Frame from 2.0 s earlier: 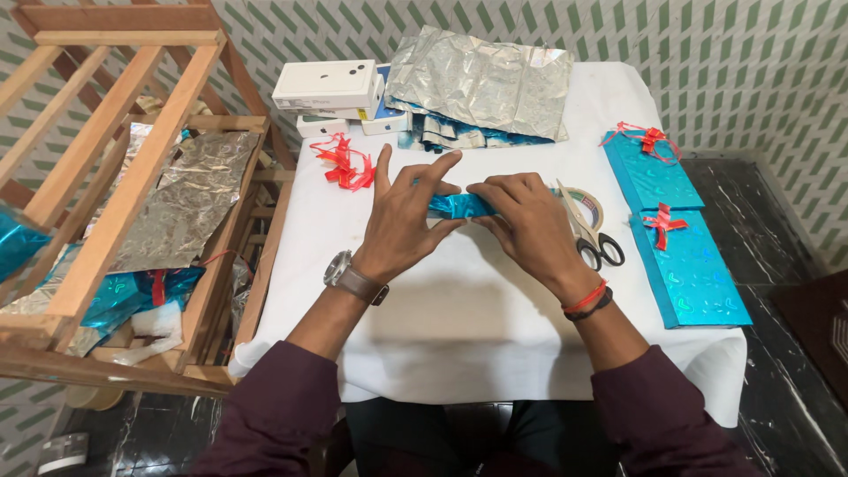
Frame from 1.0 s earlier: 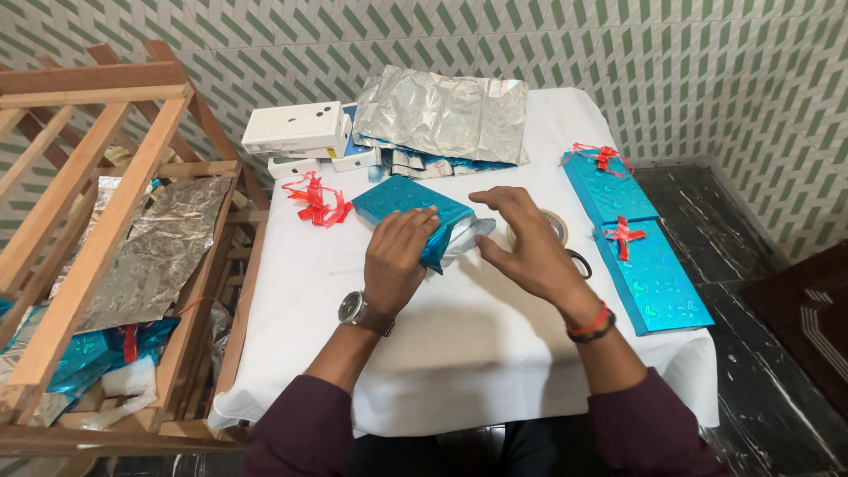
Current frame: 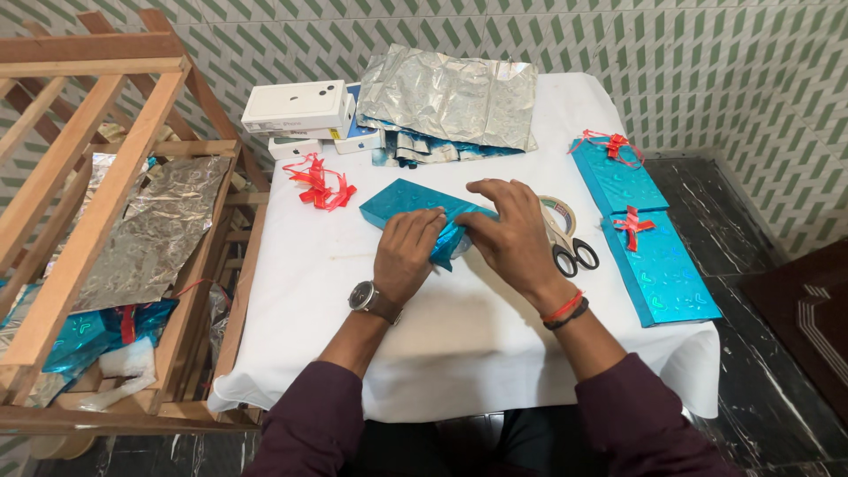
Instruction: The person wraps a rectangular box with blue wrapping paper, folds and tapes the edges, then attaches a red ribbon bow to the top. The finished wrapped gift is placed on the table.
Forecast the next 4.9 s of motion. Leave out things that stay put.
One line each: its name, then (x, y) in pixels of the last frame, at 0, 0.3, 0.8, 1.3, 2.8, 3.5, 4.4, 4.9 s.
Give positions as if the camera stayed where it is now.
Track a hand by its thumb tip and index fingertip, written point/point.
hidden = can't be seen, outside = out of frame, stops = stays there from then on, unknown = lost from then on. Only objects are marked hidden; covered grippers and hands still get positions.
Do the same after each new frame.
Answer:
box wrapped in shiny blue paper: (424, 212) (421, 211) (418, 210) (422, 211) (426, 212) (418, 210) (467, 205) (460, 204)
left hand: (431, 235)/(442, 215) (434, 239)/(436, 210) (428, 236)/(434, 210) (431, 235)/(433, 207) (430, 233)/(434, 210) (430, 234)/(433, 207) (459, 229)/(445, 195) (461, 226)/(459, 212)
right hand: (470, 232)/(461, 220) (486, 224)/(489, 213) (424, 282)/(449, 245) (462, 229)/(465, 208) (469, 230)/(477, 220) (430, 256)/(439, 250) (465, 213)/(479, 210) (467, 209)/(482, 206)

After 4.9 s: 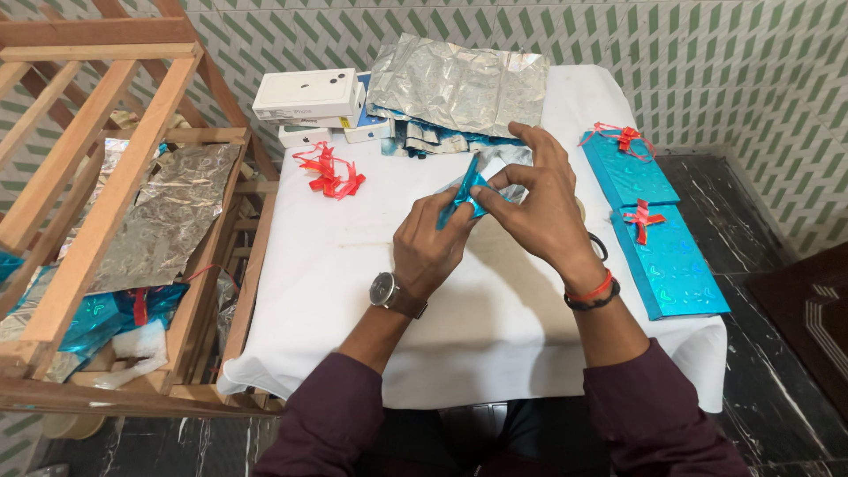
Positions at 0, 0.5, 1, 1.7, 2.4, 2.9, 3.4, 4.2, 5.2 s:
box wrapped in shiny blue paper: (470, 192) (477, 186) (476, 211) stops
left hand: (471, 215)/(469, 200) (466, 212)/(461, 194) (458, 207)/(459, 188) (458, 222)/(461, 206) (476, 221)/(480, 199) (475, 243)/(473, 187) (455, 229)/(449, 191) (453, 227)/(456, 204) (463, 221)/(466, 202)
right hand: (477, 198)/(492, 194) (505, 207)/(510, 189) (503, 204)/(532, 149) (499, 224)/(506, 194) (499, 217)/(497, 197) (503, 223)/(501, 196) (506, 219)/(501, 199) (507, 218)/(502, 200) (543, 218)/(543, 165)

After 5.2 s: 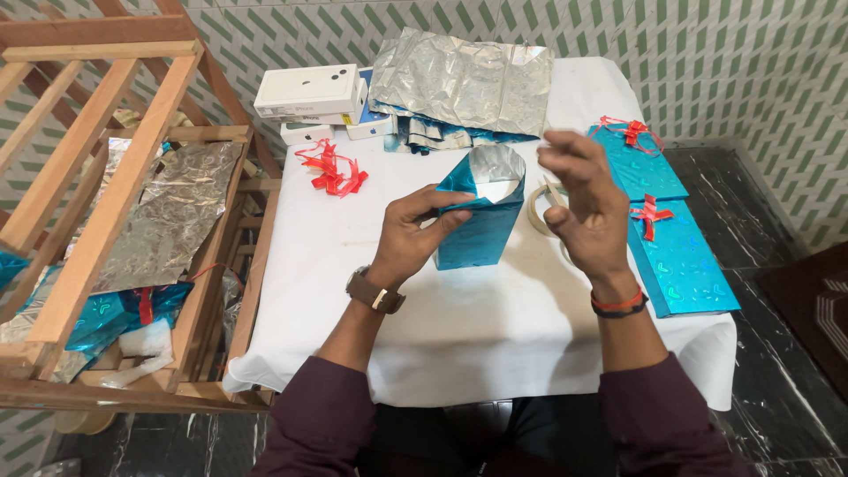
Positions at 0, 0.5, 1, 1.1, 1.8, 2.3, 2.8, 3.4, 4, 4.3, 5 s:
left hand: (465, 218)/(468, 200) (467, 227)/(469, 201) (466, 216)/(472, 201) (467, 214)/(471, 201) (466, 198)/(470, 201) (462, 191)/(468, 191) (464, 187)/(459, 158) (461, 190)/(465, 189) (458, 189)/(470, 185) (462, 189)/(473, 184) (463, 198)/(473, 190)
right hand: (546, 215)/(546, 161) (509, 215)/(509, 197) (512, 210)/(513, 199) (513, 206)/(513, 196) (510, 193)/(506, 197) (511, 188)/(500, 188) (509, 188)/(524, 173) (495, 188)/(478, 183) (501, 180)/(499, 184) (504, 179)/(503, 184) (500, 196)/(492, 188)

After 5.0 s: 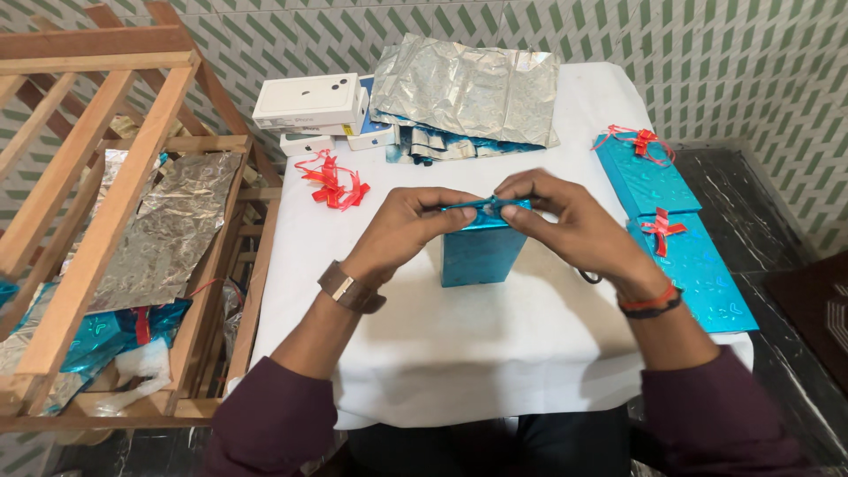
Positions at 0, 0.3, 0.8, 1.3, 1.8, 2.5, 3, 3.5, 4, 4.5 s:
box wrapped in shiny blue paper: (482, 241) (483, 241) (474, 249) (472, 244) (480, 238) (483, 232) (482, 215) (478, 204) (482, 208) (484, 208)
black-handled scissors: (590, 274) (590, 274) (590, 274) (590, 274) (590, 274) (569, 217) (566, 239) (555, 283) (550, 288) (528, 320)
roll of clear tape: (579, 223) (579, 223) (579, 223) (579, 223) (579, 223) (579, 223) (573, 227) (550, 242) (548, 246) (528, 285)
left hand: (468, 218)/(477, 208) (468, 260)/(479, 205) (463, 247)/(477, 207) (469, 246)/(465, 180) (463, 240)/(497, 208) (479, 245)/(503, 216) (479, 228)/(485, 227) (491, 243)/(505, 207) (491, 239)/(488, 229) (484, 234)/(487, 227)
right hand: (507, 216)/(499, 207) (511, 255)/(494, 206) (493, 240)/(479, 227) (500, 236)/(478, 228) (495, 241)/(486, 235) (560, 230)/(578, 203) (543, 239)/(556, 235) (531, 270)/(538, 258) (528, 276)/(536, 264) (503, 308)/(514, 298)

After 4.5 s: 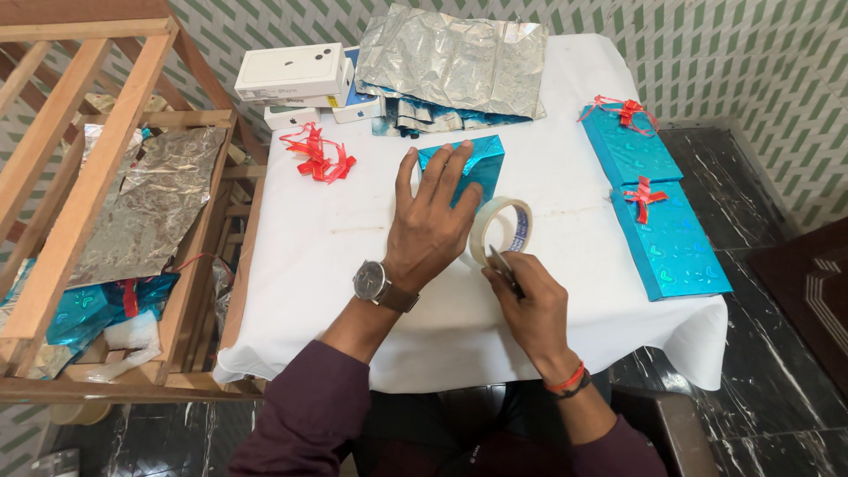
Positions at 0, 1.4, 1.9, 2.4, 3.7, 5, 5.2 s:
black-handled scissors: (505, 270) (556, 226) (545, 269) (512, 271) (578, 193) (568, 229) (568, 229)
roll of clear tape: (501, 231) (482, 238) (481, 238) (483, 242) (527, 228) (546, 194) (546, 194)
left hand: (467, 197)/(469, 191) (475, 204)/(464, 201) stops
right hand: (486, 271)/(496, 261) (580, 230)/(549, 210) (595, 281)/(518, 262) (567, 279)/(489, 278) (551, 208)/(571, 202) (494, 233)/(501, 198) (489, 218)/(492, 201)

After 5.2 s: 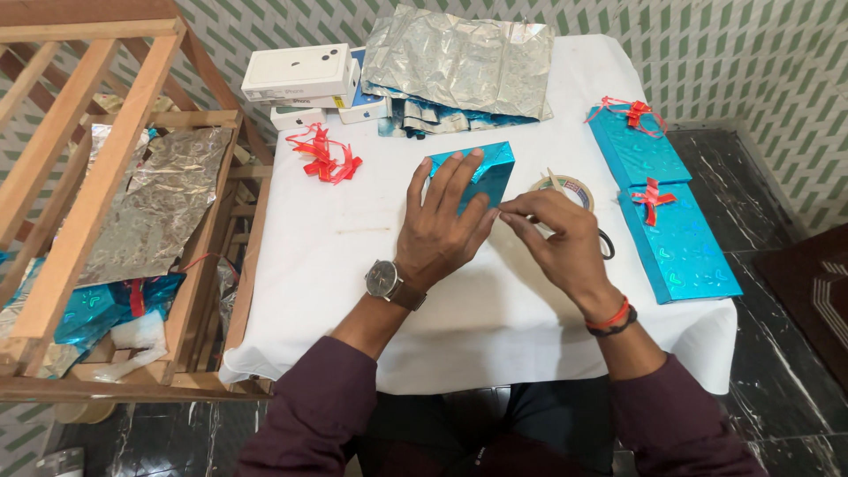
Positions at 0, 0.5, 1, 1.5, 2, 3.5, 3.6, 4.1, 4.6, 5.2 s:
box wrapped in shiny blue paper: (474, 176) (476, 184) (481, 189) (467, 194) (462, 192) (452, 190) (451, 189) (459, 186) stops
left hand: (493, 210)/(479, 199) (476, 198)/(476, 196) (478, 187)/(481, 133) (470, 185)/(487, 142) (469, 185)/(489, 142) (461, 178)/(475, 138) (463, 179)/(477, 139) (474, 208)/(478, 139) (474, 175)/(476, 139) (484, 171)/(478, 146)
right hand: (500, 223)/(504, 206) (549, 144)/(551, 112) (516, 158)/(521, 126) (512, 162)/(533, 134) (499, 169)/(490, 158) (482, 175)/(469, 167) (480, 176)/(469, 167) (482, 185)/(467, 171) (484, 205)/(506, 168) (470, 218)/(484, 188)

